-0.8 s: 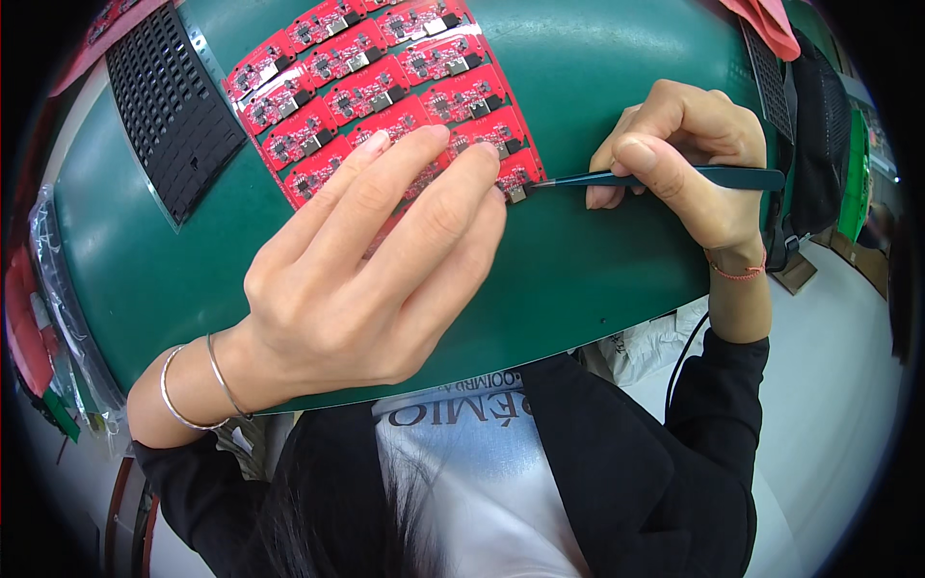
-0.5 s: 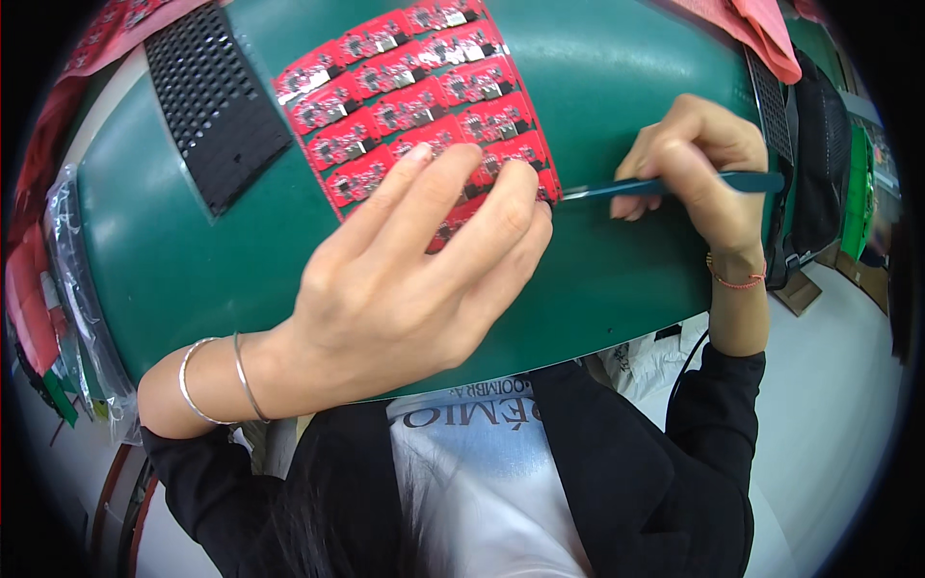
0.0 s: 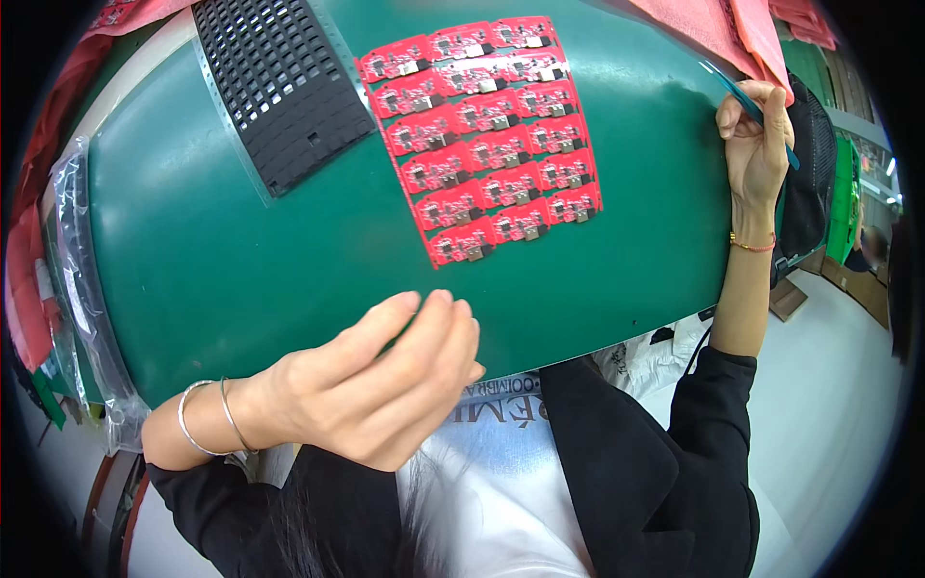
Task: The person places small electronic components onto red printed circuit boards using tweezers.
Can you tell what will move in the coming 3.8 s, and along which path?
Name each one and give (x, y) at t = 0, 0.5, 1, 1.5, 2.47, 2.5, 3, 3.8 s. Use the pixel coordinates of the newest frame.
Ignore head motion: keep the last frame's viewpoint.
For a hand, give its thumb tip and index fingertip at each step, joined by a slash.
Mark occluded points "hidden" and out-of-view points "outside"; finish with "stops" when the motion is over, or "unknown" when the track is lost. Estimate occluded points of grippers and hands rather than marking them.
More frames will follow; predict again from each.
blue tweezers: (752, 110) (754, 108) (716, 92) (652, 118) (763, 89) (783, 71) (764, 40) hidden
red circuit board panel: (484, 140) (484, 140) (484, 140) (484, 140) (532, 237) (530, 238) (609, 175) (583, 31)
folded pink foam wrap: (757, 38) (757, 38) (757, 38) (757, 38) (757, 38) (757, 38) (724, 20) hidden
left hand: (454, 360)/(456, 337) (440, 345)/(390, 362) (410, 257)/(361, 315) (347, 193)/(303, 266) (503, 374)/(552, 291) (510, 371)/(559, 293) (565, 285)/(629, 246) (555, 94)/(688, 77)
right hand: (783, 101)/(737, 86) (786, 108)/(736, 77) (717, 69)/(670, 66) (620, 123)/(617, 103) (733, 46)/(744, 30) (759, 31)/(770, 21) (734, 23)/(742, 37) unknown

